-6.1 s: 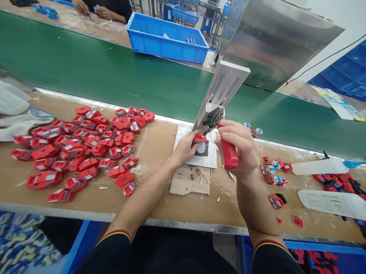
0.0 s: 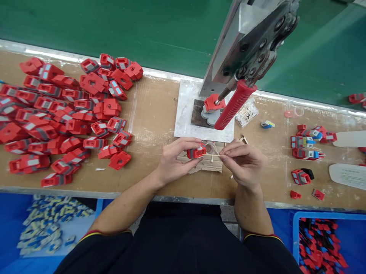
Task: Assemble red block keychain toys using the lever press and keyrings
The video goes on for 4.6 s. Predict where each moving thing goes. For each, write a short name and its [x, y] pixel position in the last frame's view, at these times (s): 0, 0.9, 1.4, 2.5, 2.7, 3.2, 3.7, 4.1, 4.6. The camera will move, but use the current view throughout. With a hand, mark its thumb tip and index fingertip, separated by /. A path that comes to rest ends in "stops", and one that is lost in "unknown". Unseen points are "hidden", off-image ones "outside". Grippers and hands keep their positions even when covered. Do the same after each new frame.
red toy body block: [196, 152] [186, 143] [193, 150] [195, 154] [195, 157] [198, 165] [203, 172] [202, 167] [200, 171]
blue-yellow toy head piece: [267, 124] [267, 124] [287, 135] [215, 159] [213, 157] [209, 163] [209, 185] [205, 185] [202, 187]
left hand: [203, 158]/[203, 149] [194, 150]/[188, 135] [198, 160]/[192, 140] [199, 168]/[201, 143] [201, 164]/[196, 153] [202, 169]/[201, 167] [200, 181]/[200, 165] [206, 199]/[207, 159] [207, 201]/[208, 163]
right hand: [218, 154]/[222, 159] [274, 130]/[280, 122] [290, 142]/[298, 125] [207, 169]/[211, 149] [208, 166]/[209, 149] [202, 172]/[204, 156] [204, 201]/[198, 158] [202, 198]/[201, 153] [205, 195]/[200, 160]

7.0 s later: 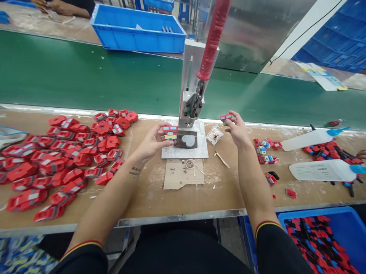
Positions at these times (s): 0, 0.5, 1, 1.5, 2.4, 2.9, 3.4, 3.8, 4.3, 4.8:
red press lever handle: [214, 38] [214, 38] [214, 38] [214, 38] [214, 38] [214, 38] [214, 38] [220, 45] [206, 131] [203, 136]
red block toy with blue-yellow head: [227, 118] [217, 114] [239, 119] stops
red toy body block: [168, 129] [158, 143] [152, 144] [152, 145] [150, 143] [173, 133] [185, 132] stops
blue-yellow toy head piece: [170, 137] [161, 150] [158, 151] [158, 151] [156, 150] hidden hidden hidden hidden hidden
left hand: [175, 143]/[170, 128] [169, 151]/[160, 141] [165, 151]/[157, 141] [166, 152]/[157, 142] [164, 151]/[155, 140] [181, 141]/[177, 128] [188, 139]/[186, 128] stops
right hand: [223, 120]/[224, 112] [217, 114]/[212, 114] [199, 128]/[202, 125] [183, 128]/[188, 128] [187, 144]/[197, 140] [187, 146]/[189, 138] [223, 99]/[226, 89] [198, 48]/[219, 10] [192, 136]/[193, 128] [192, 142]/[192, 139]

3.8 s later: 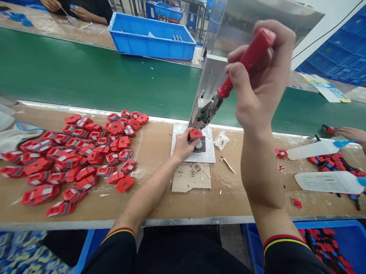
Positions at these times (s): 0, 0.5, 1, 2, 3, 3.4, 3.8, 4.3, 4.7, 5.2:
red press lever handle: [247, 61] [227, 137] [220, 141] [210, 143] [205, 135] stops
red toy body block: [125, 184] [125, 184] [125, 184] [125, 184] [126, 182] [131, 188] [173, 153] [174, 153] [185, 161] [184, 164]
thin wooden glue stick: hidden hidden hidden hidden hidden [203, 166] [200, 169] [202, 165] [210, 162] [207, 164]
left hand: [197, 141]/[195, 130] [199, 140]/[197, 129] [199, 141]/[197, 130] [198, 141]/[197, 131] [123, 186]/[118, 176] [129, 194]/[122, 188] [167, 156]/[168, 149] [180, 159]/[178, 149] [191, 169]/[185, 160] [183, 154]/[187, 162]
right hand: [231, 64]/[249, 31] [212, 140]/[217, 133] [209, 146]/[210, 144] [204, 151]/[204, 132] [217, 157]/[215, 155] [205, 165]/[205, 165] [198, 168]/[196, 171] [204, 164]/[204, 166] [216, 159]/[221, 160] [213, 160]/[217, 162]

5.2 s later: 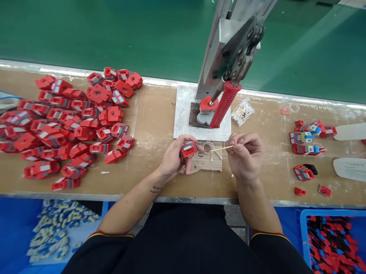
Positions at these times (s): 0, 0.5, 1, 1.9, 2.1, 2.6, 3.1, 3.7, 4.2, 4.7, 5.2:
red toy body block: [189, 150] [190, 157] [189, 156] stops
thin wooden glue stick: [222, 148] [199, 155] [200, 155] [214, 147] [211, 147] [211, 147] [204, 158] [198, 159] stops
left hand: [187, 134]/[194, 143] [185, 134]/[200, 150] [186, 134]/[199, 150] [182, 132]/[196, 149] [182, 133]/[196, 149] [183, 133]/[195, 149] [187, 137]/[198, 150] stops
right hand: [233, 145]/[236, 146] [209, 153]/[214, 156] [209, 152]/[213, 157] [213, 145]/[214, 150] [214, 146]/[214, 151] [212, 146]/[213, 151] [213, 155]/[219, 156] [205, 157]/[213, 159] stops

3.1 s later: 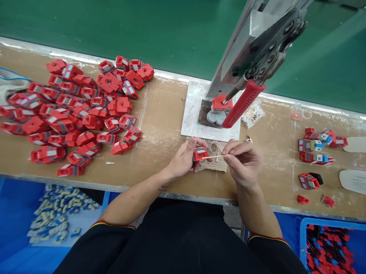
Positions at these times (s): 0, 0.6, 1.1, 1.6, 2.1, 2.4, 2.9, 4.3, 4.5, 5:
red toy body block: [201, 155] [200, 154] [200, 155] [200, 155] [200, 155] [199, 154] [199, 154] [188, 143] [185, 138] [188, 133]
left hand: [198, 134]/[206, 149] [196, 134]/[205, 149] [198, 135]/[206, 151] [197, 135]/[206, 151] [198, 134]/[206, 151] [196, 133]/[205, 150] [199, 134]/[203, 149] [185, 125]/[190, 134] [178, 122]/[187, 131] [184, 133]/[192, 126]
right hand: [223, 155]/[230, 157] [215, 156]/[222, 159] [216, 156]/[223, 160] [216, 156]/[223, 160] [217, 156]/[224, 160] [220, 155]/[226, 159] [221, 155]/[227, 159] [334, 145]/[324, 146] [340, 164]/[340, 165] [331, 156]/[334, 154]

